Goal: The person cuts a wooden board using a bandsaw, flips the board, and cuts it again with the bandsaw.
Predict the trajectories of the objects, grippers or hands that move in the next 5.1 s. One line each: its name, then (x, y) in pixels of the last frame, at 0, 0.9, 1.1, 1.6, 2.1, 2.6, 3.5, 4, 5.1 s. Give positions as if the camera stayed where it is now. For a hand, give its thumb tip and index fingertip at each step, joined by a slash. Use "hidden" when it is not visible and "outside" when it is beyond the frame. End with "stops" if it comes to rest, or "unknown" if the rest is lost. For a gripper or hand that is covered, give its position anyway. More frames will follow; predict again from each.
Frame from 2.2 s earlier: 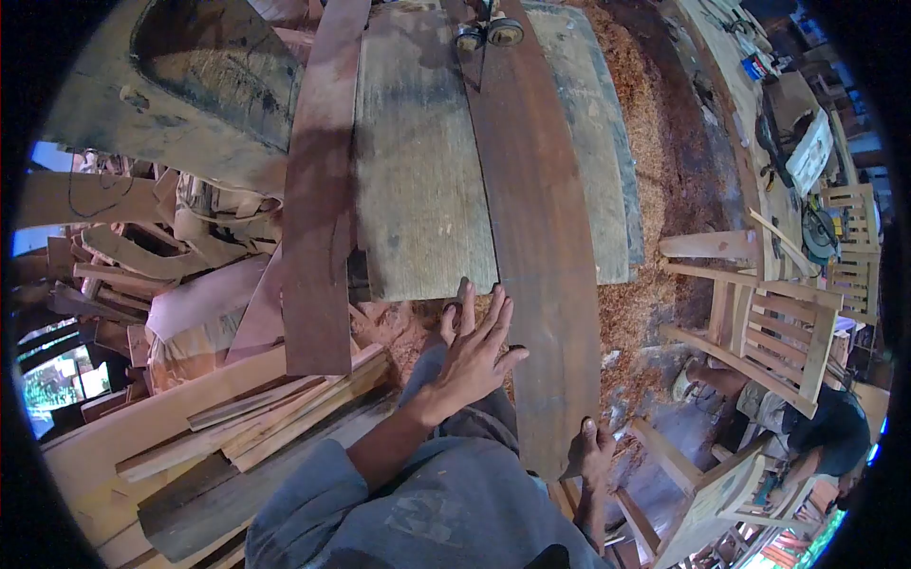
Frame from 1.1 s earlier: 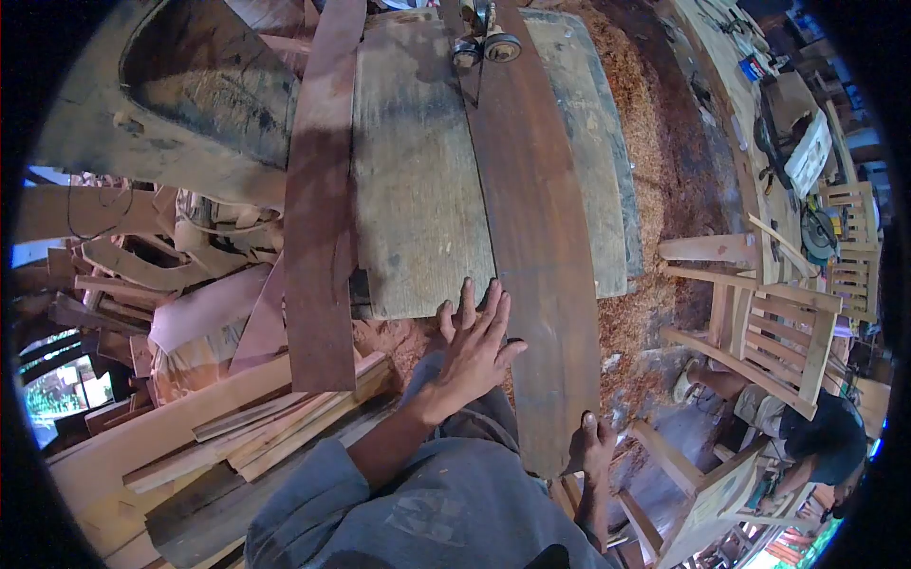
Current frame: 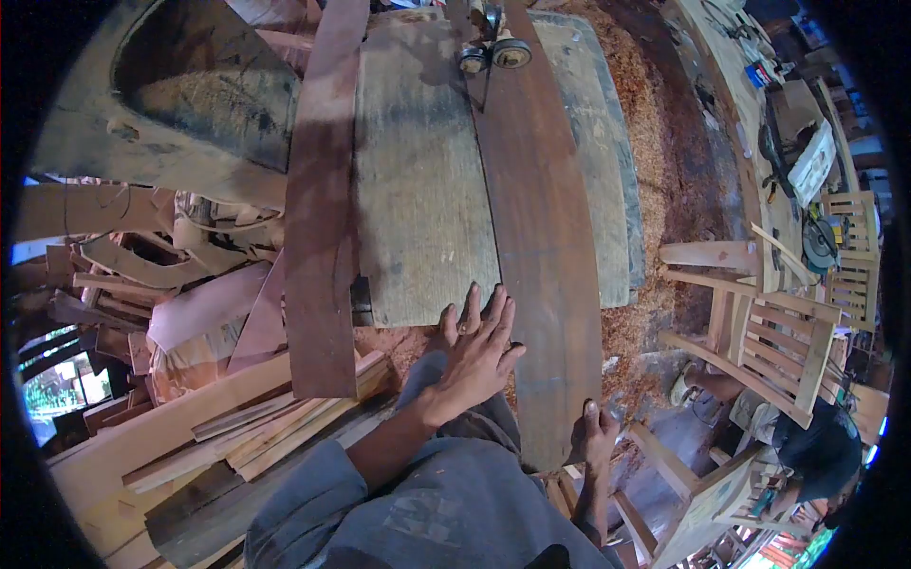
wide brown wooden board: (541, 216) (540, 207) (539, 202) (540, 199) (540, 195) (538, 189) (538, 181) stops
right hand: (592, 403)/(587, 422) (596, 388)/(590, 408) (596, 384)/(590, 406) (593, 377)/(589, 399) (595, 368)/(587, 390) (596, 360)/(588, 381) (598, 342)/(590, 366) (596, 340)/(590, 362) (599, 327)/(592, 353)

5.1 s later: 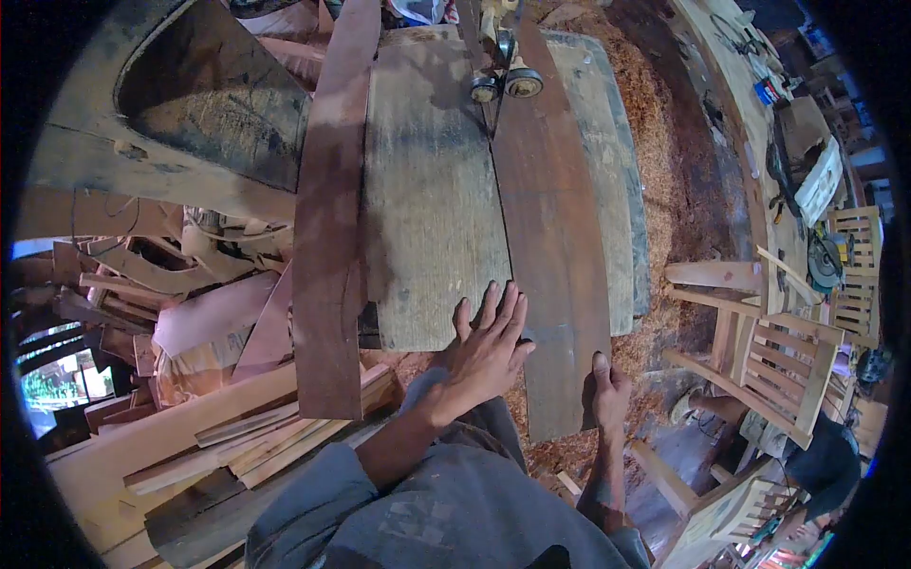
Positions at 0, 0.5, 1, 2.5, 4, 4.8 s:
left hand: (528, 349)/(520, 297) (529, 341)/(518, 288) (528, 334)/(518, 284) (528, 319)/(517, 267) (524, 301)/(515, 249) (524, 295)/(518, 245)

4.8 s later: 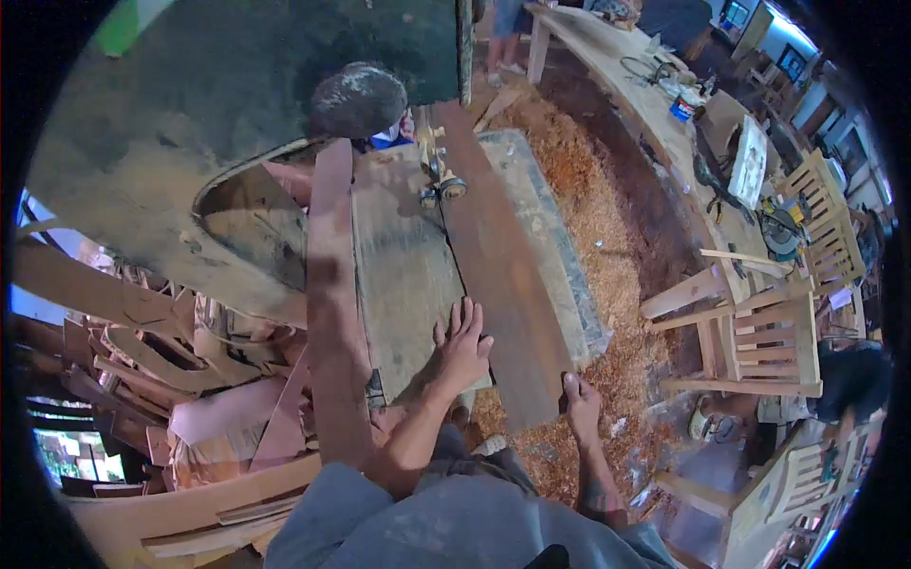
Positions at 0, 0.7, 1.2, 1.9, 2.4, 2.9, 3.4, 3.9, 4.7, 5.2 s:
wide brown wooden board: (497, 259) (580, 390) (560, 384) (598, 472) (629, 477) (707, 348) (678, 556) (576, 529) (475, 470) (486, 454)
left hand: (489, 342)/(476, 305) (552, 435)/(549, 402) (554, 482)/(554, 470) (558, 383)/(561, 375) (606, 359)/(606, 353) (718, 424)/(723, 404) (680, 537)/(706, 519) (641, 555)/(663, 540) outside (559, 529)/(565, 520)
right hand: (569, 374)/(562, 394) (645, 532)/(630, 525) (591, 550)/(589, 543) outside outside (625, 550)/(614, 540) outside outside outside outside

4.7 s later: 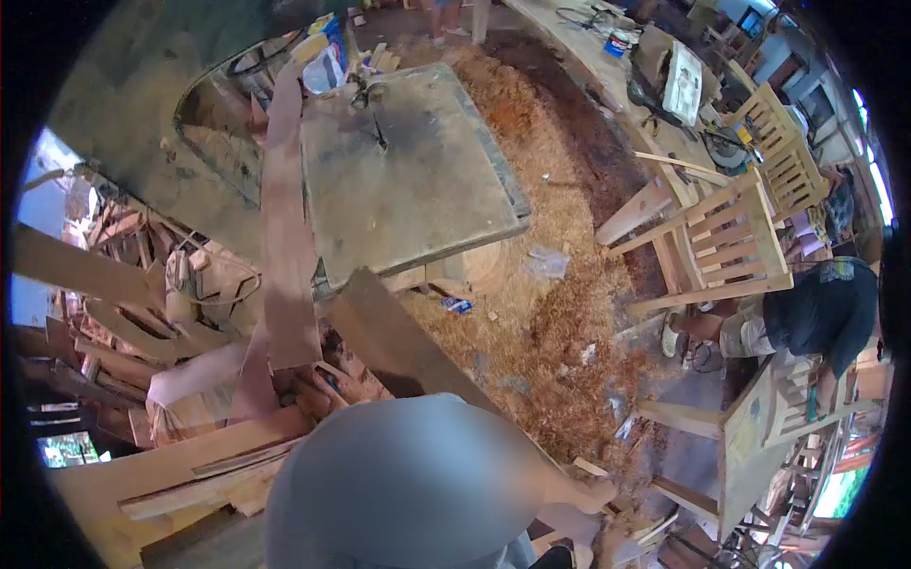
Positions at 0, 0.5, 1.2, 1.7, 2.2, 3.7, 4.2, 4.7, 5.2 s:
wide brown wooden board: (434, 381) (435, 344) (429, 301) (430, 287) (424, 280) (422, 264) (419, 261) (416, 268) (426, 275)
left hand: (590, 498)/(610, 483) (515, 404)/(519, 392) (380, 295)/(370, 275) (374, 274)/(366, 257) (372, 259)/(366, 242) (366, 250)/(365, 225) (366, 251)/(359, 222) (360, 242)/(364, 233) (367, 259)/(362, 253)
right hand: (605, 517)/(608, 516) (546, 500)/(556, 502) (535, 490)/(534, 504) (542, 496)/(542, 510) (520, 484)/(521, 497) (491, 468)/(494, 480) (488, 463)/(493, 473) (489, 442)/(491, 452) (498, 453)/(507, 457)

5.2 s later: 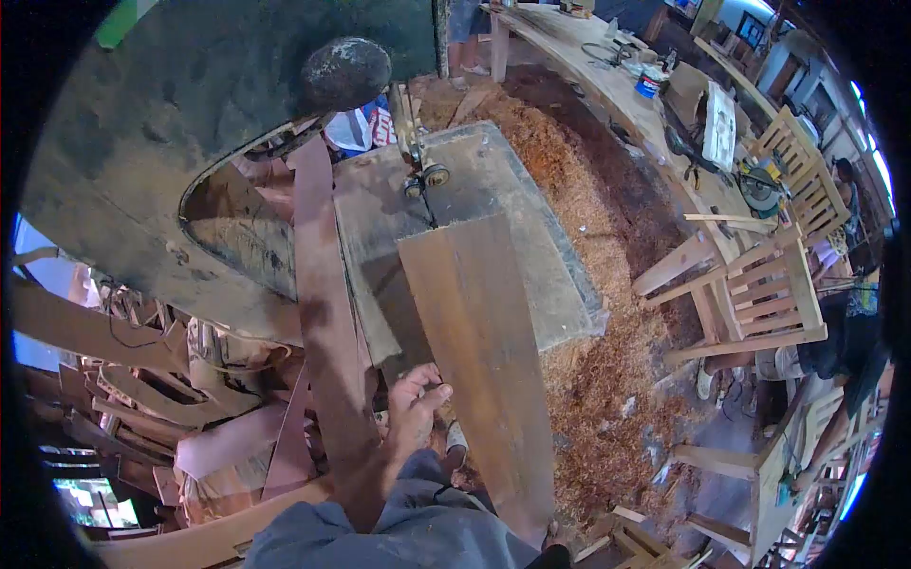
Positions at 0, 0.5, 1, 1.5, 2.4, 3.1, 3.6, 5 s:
wide brown wooden board: (488, 370) (492, 386) (493, 377) (482, 365) (484, 363) (483, 359) (486, 358) (528, 265)
left hand: (446, 389)/(440, 384) (427, 354)/(393, 324) (436, 347)/(420, 309) (428, 326)/(417, 291) (427, 323)/(415, 288) (426, 317)/(414, 283) (430, 318)/(416, 284) (360, 153)/(379, 153)
right hand: (553, 523)/(560, 525) (567, 532)/(571, 529) (568, 552)/(571, 550) (566, 568)/(567, 568) outside (571, 561)/(561, 568) (575, 561)/(571, 566) (593, 369)/(607, 372)

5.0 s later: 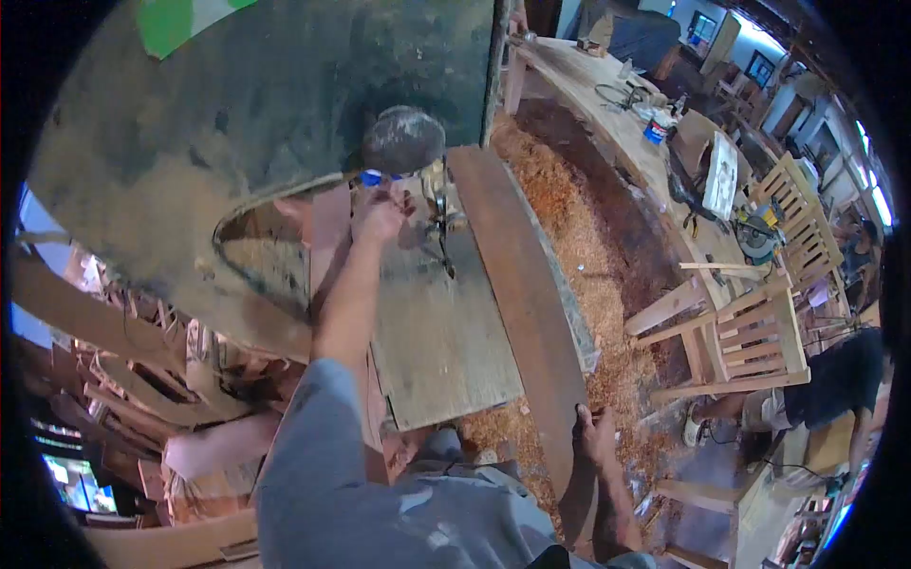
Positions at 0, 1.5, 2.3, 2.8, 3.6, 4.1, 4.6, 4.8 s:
wide brown wooden board: (530, 306) (522, 301) (522, 301) (531, 318) (525, 430) (506, 422) (498, 402) (494, 397)
bandsaw blade guide with rollers: (441, 223) (437, 244) (445, 244) stops
left hand: (383, 187)/(399, 189) (421, 184)/(431, 187) (284, 180)/(295, 174) (360, 323)/(359, 323) (475, 370)/(462, 353) (456, 353)/(447, 332) (442, 343)/(438, 322) (439, 338)/(435, 317)
right hand: (583, 407)/(596, 410) (451, 38)/(452, 36) (628, 365)/(621, 365) (590, 433)/(587, 441) outside outside outside outside

